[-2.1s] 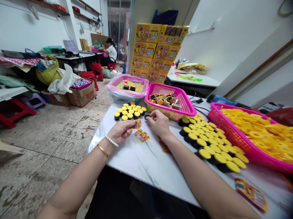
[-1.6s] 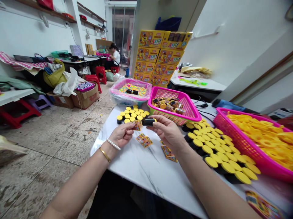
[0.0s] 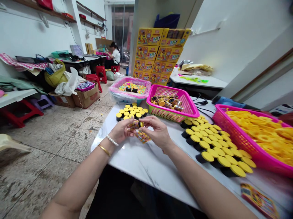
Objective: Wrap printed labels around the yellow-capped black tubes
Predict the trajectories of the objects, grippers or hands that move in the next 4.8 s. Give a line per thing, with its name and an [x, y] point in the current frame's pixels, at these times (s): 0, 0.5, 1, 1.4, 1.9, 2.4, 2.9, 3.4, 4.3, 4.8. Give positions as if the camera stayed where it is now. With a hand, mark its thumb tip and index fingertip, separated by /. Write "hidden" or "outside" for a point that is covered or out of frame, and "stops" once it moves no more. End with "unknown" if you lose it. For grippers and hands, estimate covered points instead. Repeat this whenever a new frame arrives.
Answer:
yellow-capped black tube: [139, 124] [137, 125] [138, 124] [137, 125] [139, 125] [138, 125] [140, 123] [137, 129] [136, 131] [137, 127]
left hand: [138, 119]/[139, 123] [142, 123]/[140, 121] [142, 124]/[140, 121] [139, 122]/[137, 122] [141, 123]/[138, 123] [139, 120]/[137, 122] [142, 126]/[141, 120] [139, 120]/[136, 127] [137, 118]/[136, 131] [138, 120]/[136, 128]
right hand: [139, 127]/[138, 120] [140, 128]/[140, 124] [140, 124]/[141, 127] [139, 129]/[140, 125] [142, 129]/[143, 122] [143, 129]/[141, 122] [141, 122]/[140, 124] [140, 130]/[140, 125] [138, 134]/[139, 129] [139, 131]/[140, 124]

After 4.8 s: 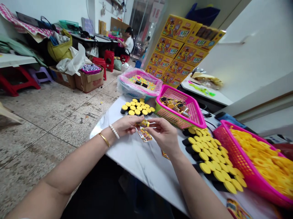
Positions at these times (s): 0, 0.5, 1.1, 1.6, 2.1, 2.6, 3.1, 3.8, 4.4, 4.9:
yellow-capped black tube: hidden hidden hidden hidden hidden [131, 112] [132, 115] [138, 122] stops
printed label: hidden hidden hidden hidden hidden hidden [145, 133] [144, 133] [149, 129] [132, 138]
left hand: [147, 116]/[142, 124] [148, 126]/[147, 122] [152, 122]/[146, 122] [149, 116]/[144, 127] [144, 117]/[141, 129] [142, 116]/[137, 123] [134, 117]/[131, 114] [141, 125]/[138, 120] [151, 125]/[140, 132] [126, 137]/[121, 143]
right hand: [145, 129]/[148, 121] [151, 121]/[149, 125] [149, 122]/[149, 125] [150, 127]/[149, 123] [145, 131]/[147, 128] [166, 114]/[168, 113] [149, 123]/[146, 124] [141, 132]/[140, 131] [148, 128]/[146, 128] [129, 135]/[129, 143]

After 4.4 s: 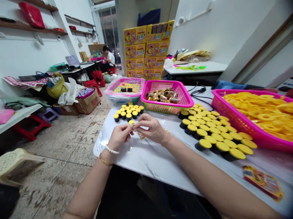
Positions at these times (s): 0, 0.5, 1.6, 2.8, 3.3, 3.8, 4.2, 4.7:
yellow-capped black tube: [132, 123] [132, 123] [132, 123] [126, 130] [127, 131] [126, 133] [126, 132] [123, 138]
printed label: [136, 129] [125, 142] [123, 142] [120, 134] [120, 135] [120, 136] [122, 134] [121, 139]
left hand: [135, 125]/[132, 134] [119, 143]/[118, 149] [123, 144]/[123, 144] [118, 134]/[118, 134] [118, 134]/[119, 134] [118, 135]/[119, 135] [123, 132]/[122, 131] [120, 132]/[124, 134]
right hand: [134, 128]/[134, 129] [121, 140]/[125, 147] [123, 142]/[131, 150] [128, 129]/[128, 127] [127, 129]/[129, 129] [124, 132]/[130, 131] [125, 135]/[127, 129] [125, 140]/[123, 134]

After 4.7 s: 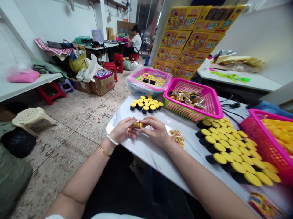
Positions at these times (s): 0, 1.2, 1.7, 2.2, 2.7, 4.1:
printed label: [136, 125] [139, 120] [140, 120] [139, 121] [140, 123] [139, 124]
left hand: [138, 118]/[139, 122] [143, 122]/[143, 118] [142, 119]/[140, 120] [141, 124]/[142, 120] [141, 119]/[139, 121] [142, 116]/[141, 126]
right hand: [140, 128]/[139, 121] [142, 121]/[142, 121] [143, 124]/[144, 117] [142, 124]/[144, 122] [143, 121]/[141, 120] [144, 125]/[144, 123]

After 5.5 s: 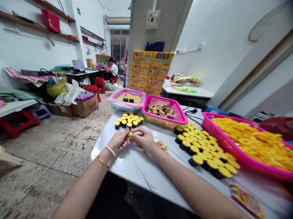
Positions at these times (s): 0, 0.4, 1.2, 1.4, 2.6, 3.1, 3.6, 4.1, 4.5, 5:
yellow-capped black tube: [117, 125] [117, 125] [117, 125] [117, 125] [117, 125] [117, 125] [118, 127] [112, 125] [113, 128] [112, 129]
printed label: hidden [141, 144] [139, 142] [139, 132] [132, 132] [132, 132] [110, 130] [108, 130] stops
left hand: [130, 126]/[130, 137] [133, 131]/[130, 136] [138, 140]/[135, 141] [136, 136]/[132, 139] [129, 128]/[128, 131] [133, 134]/[132, 135] [108, 128]/[108, 128] [107, 128]/[106, 129] stops
right hand: [133, 132]/[134, 129] [137, 135]/[138, 133] [138, 145]/[139, 144] [137, 137]/[137, 130] [136, 131]/[139, 138] [133, 134]/[136, 141] [118, 127]/[114, 124] [114, 124]/[115, 122] [112, 126]/[116, 126] [112, 128]/[117, 126]

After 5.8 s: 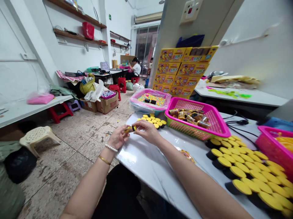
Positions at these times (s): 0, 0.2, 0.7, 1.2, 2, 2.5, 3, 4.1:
yellow-capped black tube: [132, 128] [136, 128] [131, 132] [130, 131] [129, 131] [130, 135] [130, 134] hidden
left hand: [130, 125]/[130, 127] [135, 128]/[133, 127] [135, 131]/[133, 129] [131, 128]/[131, 132] [128, 125]/[128, 130] [130, 126]/[130, 134] [130, 126]/[130, 137] [137, 105]/[141, 113]
right hand: [134, 131]/[132, 127] [136, 130]/[134, 126] [134, 135]/[133, 131] [131, 135]/[133, 131] [130, 135]/[132, 130] [132, 131]/[132, 132] [130, 135]/[131, 131] [152, 125]/[166, 121]

